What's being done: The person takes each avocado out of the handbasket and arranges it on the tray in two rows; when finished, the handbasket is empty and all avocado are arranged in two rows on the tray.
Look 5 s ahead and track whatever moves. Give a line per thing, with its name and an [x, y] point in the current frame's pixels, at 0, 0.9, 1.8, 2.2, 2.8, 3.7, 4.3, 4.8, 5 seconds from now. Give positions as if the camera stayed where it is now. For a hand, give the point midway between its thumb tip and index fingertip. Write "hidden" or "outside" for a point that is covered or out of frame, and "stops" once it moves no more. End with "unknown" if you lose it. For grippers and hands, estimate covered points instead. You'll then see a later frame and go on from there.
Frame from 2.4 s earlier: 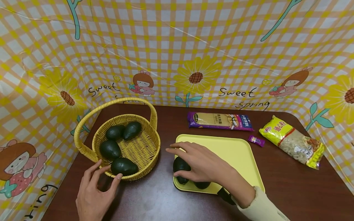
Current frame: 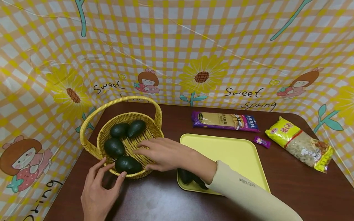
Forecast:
dark green avocado: [128, 165] [128, 165] [128, 165] [128, 166] [128, 165] [132, 157] [136, 154] [143, 149] [148, 147]
right hand: [149, 159] [142, 161] [139, 163] [138, 165] [139, 164] [142, 157] [145, 154] [153, 148] [158, 147]

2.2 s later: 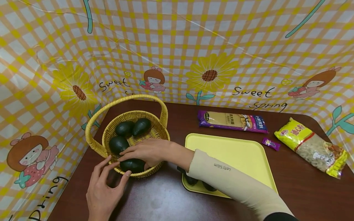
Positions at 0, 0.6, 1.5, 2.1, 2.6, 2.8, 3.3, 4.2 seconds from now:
dark green avocado: [133, 165] [133, 164] [137, 157] [141, 154] [149, 148] [153, 147] [165, 143] [180, 145]
right hand: [143, 165] [144, 164] [147, 156] [151, 154] [158, 148] [163, 147] [175, 145] [190, 146]

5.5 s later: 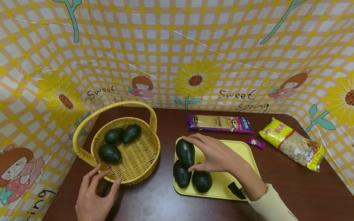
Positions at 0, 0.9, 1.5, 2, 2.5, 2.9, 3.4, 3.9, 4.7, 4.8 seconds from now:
dark green avocado: [185, 153] [199, 155] [206, 158] [211, 162] [217, 166] [221, 170] [222, 174] [225, 176] stops
right hand: [195, 153] [208, 156] [215, 158] [220, 161] [226, 166] [229, 170] [231, 173] [233, 176] stops

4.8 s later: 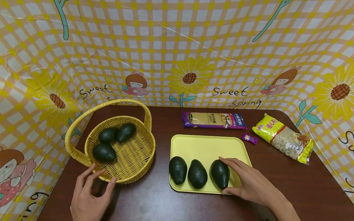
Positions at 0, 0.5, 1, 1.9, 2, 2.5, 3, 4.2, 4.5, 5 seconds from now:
right hand: [228, 174] [228, 173] [227, 169] [214, 162] [212, 162] [204, 158] [194, 156] [179, 155] [176, 156] [166, 157]

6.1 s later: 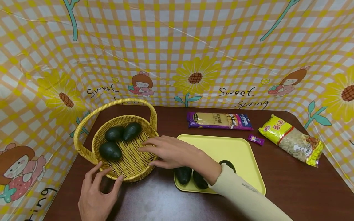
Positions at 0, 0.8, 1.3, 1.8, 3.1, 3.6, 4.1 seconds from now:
right hand: [153, 157] [140, 155] [132, 156] [127, 155] [120, 155] stops

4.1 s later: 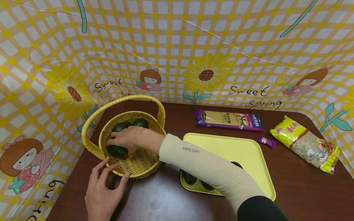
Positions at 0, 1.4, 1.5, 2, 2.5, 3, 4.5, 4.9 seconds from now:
dark green avocado: [117, 149] [122, 152] [123, 152] [125, 152] [128, 150] [133, 147] [149, 144] [155, 143]
right hand: [128, 152] [133, 155] [133, 156] [136, 155] [139, 153] [141, 150] [156, 145] [162, 145]

